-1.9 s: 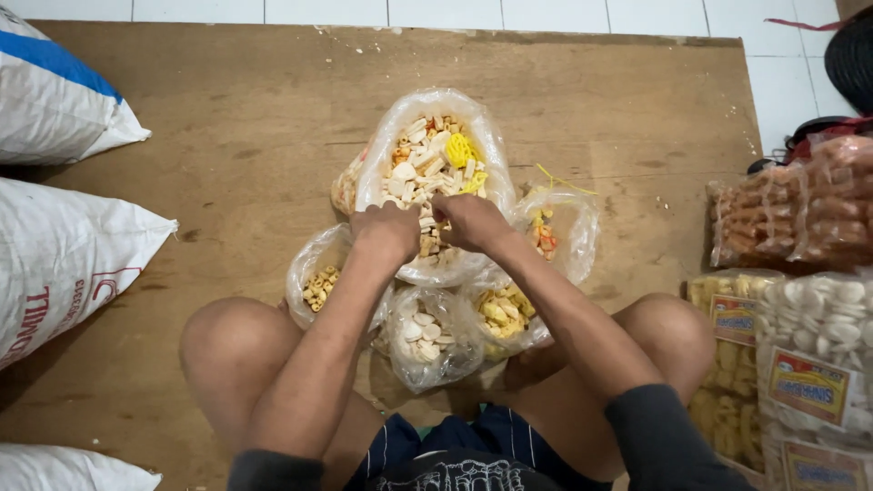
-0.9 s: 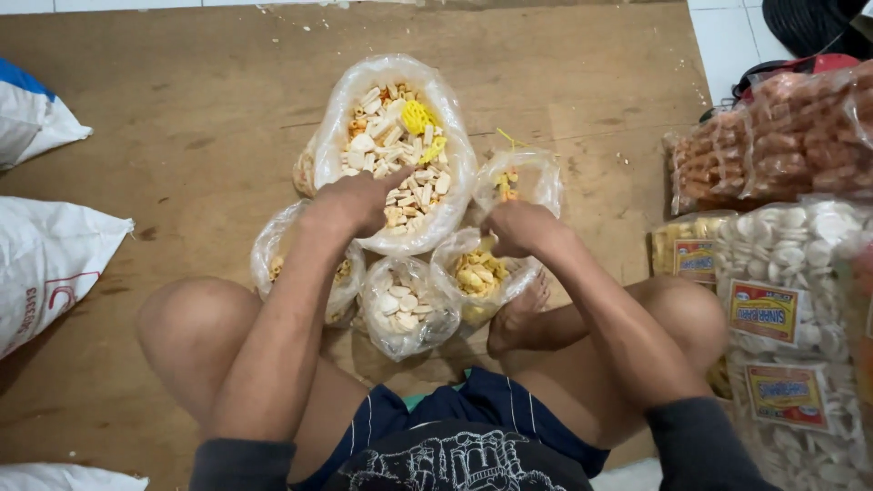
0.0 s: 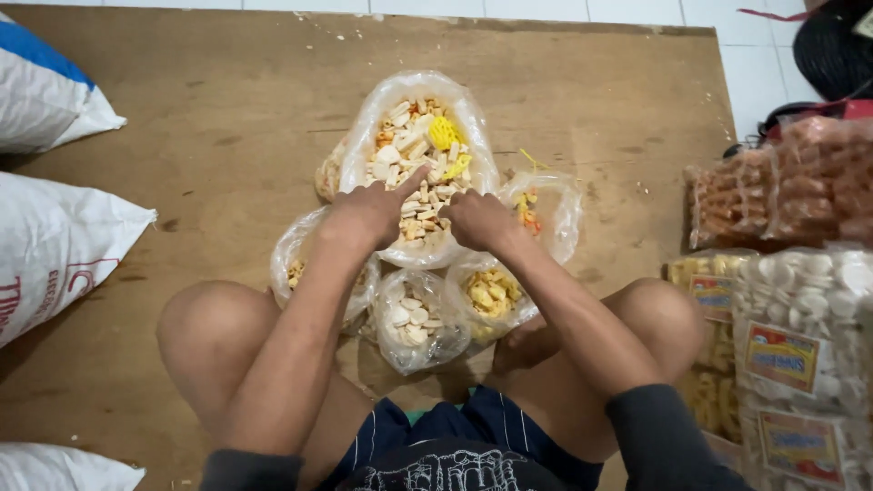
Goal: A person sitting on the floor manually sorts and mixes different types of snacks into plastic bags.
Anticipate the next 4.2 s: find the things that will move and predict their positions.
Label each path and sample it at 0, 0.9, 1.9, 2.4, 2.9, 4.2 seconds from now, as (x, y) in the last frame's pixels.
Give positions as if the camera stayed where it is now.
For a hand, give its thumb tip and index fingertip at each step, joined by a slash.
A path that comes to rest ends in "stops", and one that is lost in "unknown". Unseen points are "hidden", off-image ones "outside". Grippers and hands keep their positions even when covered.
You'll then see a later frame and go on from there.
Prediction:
left hand: (391, 227)/(422, 173) (393, 219)/(420, 173) (397, 220)/(419, 174) (382, 224)/(404, 184) (410, 210)/(407, 210) (393, 244)/(392, 239)
right hand: (455, 226)/(445, 221) (403, 228)/(412, 226) (395, 224)/(404, 216) (416, 215)/(425, 213) (415, 204)/(419, 214) (428, 164)/(425, 136)

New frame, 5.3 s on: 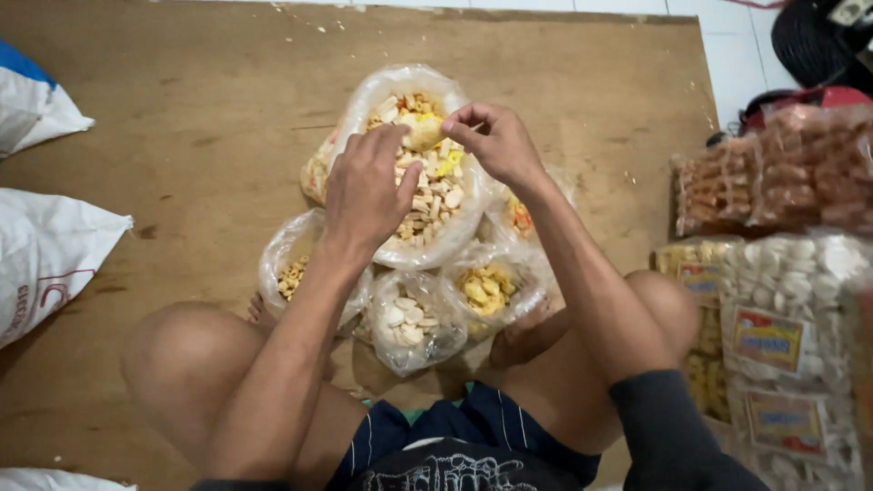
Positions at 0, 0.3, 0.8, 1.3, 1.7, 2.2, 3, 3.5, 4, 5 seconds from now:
pale yellow oval cracker: (426, 130) (467, 198) hidden hidden hidden hidden hidden hidden hidden hidden
left hand: (419, 168)/(410, 133) (468, 213)/(460, 188) (460, 214)/(456, 205) (421, 167)/(419, 163) (394, 201)/(402, 173) (381, 194)/(390, 171) (374, 188)/(385, 170) (381, 199)/(387, 181) (385, 216)/(388, 206) (371, 191)/(377, 172)
right hand: (446, 130)/(447, 126) (481, 189)/(481, 186) (503, 273)/(502, 270) (461, 245)/(455, 233) (408, 230)/(389, 211) (388, 226)/(382, 206) (408, 179)/(408, 171) (405, 180)/(404, 178) (467, 242)/(459, 236) (393, 195)/(381, 179)

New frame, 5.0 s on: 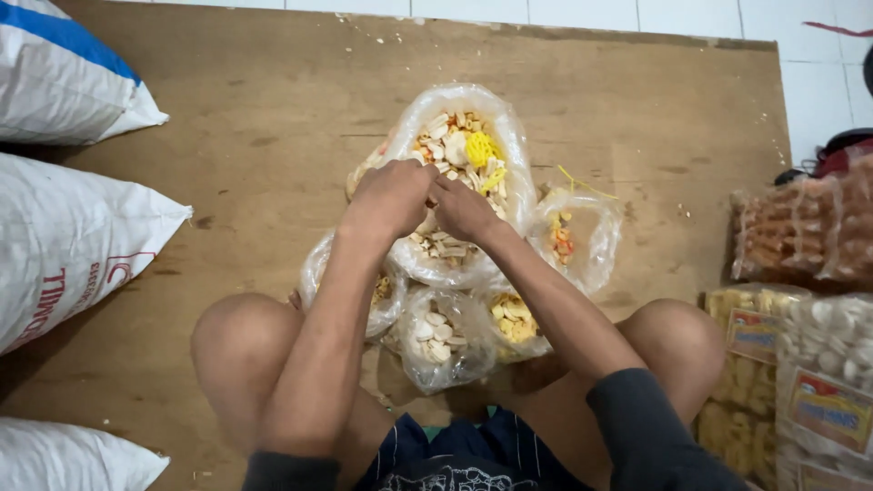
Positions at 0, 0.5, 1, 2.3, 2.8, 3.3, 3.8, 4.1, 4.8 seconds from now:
left hand: (418, 207)/(426, 187) (406, 201)/(415, 185) (429, 212)/(441, 172) (426, 203)/(425, 164) (418, 191)/(411, 161) (429, 187)/(418, 162) (424, 183)/(417, 163) (419, 189)/(413, 169) (426, 197)/(417, 174)
right hand: (438, 210)/(428, 193) (427, 207)/(420, 198) (458, 203)/(451, 191) (459, 242)/(442, 225) (428, 233)/(419, 215) (432, 214)/(441, 209) (422, 223)/(418, 195) (422, 227)/(418, 198) (422, 233)/(421, 226)

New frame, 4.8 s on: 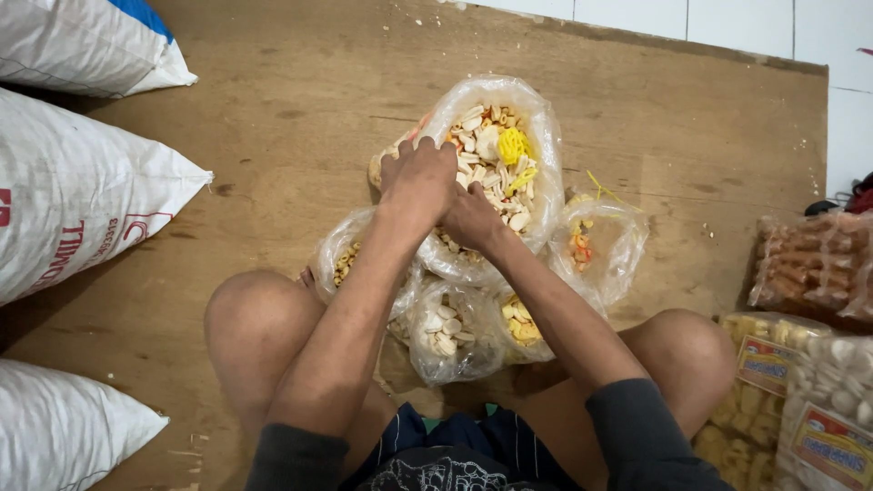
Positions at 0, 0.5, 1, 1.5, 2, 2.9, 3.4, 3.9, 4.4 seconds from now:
left hand: (453, 190)/(446, 165) (457, 203)/(445, 166) (453, 188)/(448, 175) (480, 263)/(493, 264) (453, 214)/(452, 209) (446, 208)/(438, 204) (453, 213)/(439, 205) (464, 220)/(462, 215) (447, 215)/(446, 216)
right hand: (442, 225)/(441, 218) (456, 220)/(455, 205) (456, 229)/(455, 211) (507, 279)/(512, 263) (532, 282)/(530, 267) (505, 304)/(499, 284) (502, 301)/(495, 280) (520, 278)/(513, 254) (532, 269)/(533, 248)

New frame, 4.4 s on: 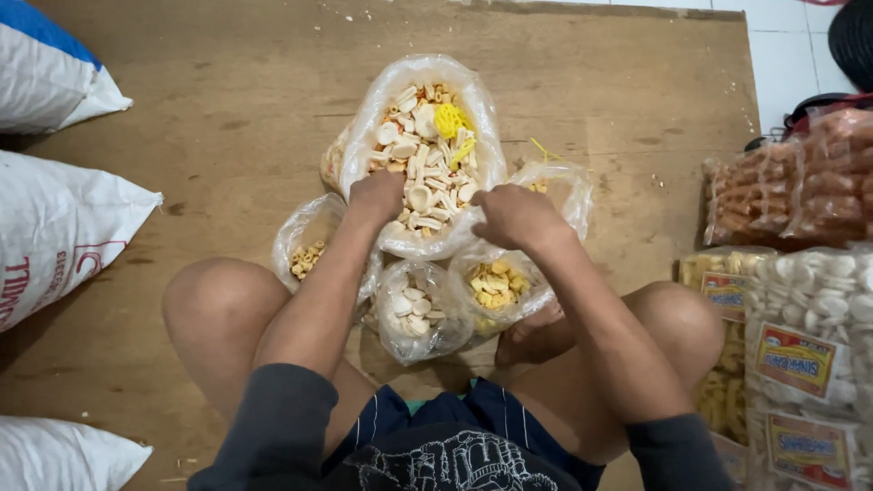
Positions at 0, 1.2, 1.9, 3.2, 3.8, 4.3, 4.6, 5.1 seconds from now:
left hand: (395, 198)/(396, 200) (413, 197)/(408, 193) (408, 182)/(401, 184) (427, 186)/(422, 189) (398, 186)/(396, 195) (387, 184)/(381, 193) (382, 188)/(377, 193) (396, 200)/(387, 194)
right hand: (477, 233)/(477, 213) (475, 228)/(475, 209) (499, 270)/(494, 246) (462, 215)/(452, 170) (500, 276)/(485, 252) (473, 257)/(470, 234) (477, 256)/(472, 235) (469, 257)/(465, 236)

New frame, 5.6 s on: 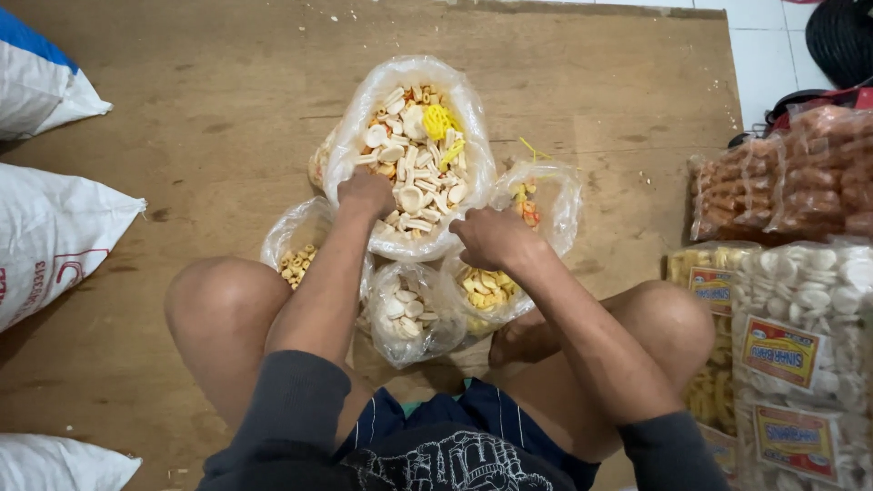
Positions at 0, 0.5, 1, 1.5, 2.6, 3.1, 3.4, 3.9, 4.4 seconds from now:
left hand: (388, 200)/(379, 195) (439, 178)/(437, 176) (422, 176)/(423, 172) (385, 208)/(380, 205) (416, 205)/(419, 205) (393, 224)/(395, 223) (398, 231)/(400, 228) (418, 231)/(409, 225) (427, 194)/(425, 207)
right hand: (467, 258)/(463, 236) (458, 207)/(453, 146) (469, 240)/(463, 218) (481, 250)/(468, 228) (422, 217)/(426, 201) (415, 311)/(416, 303) (432, 291)/(438, 277) (436, 273)/(445, 263) (426, 206)/(441, 213)

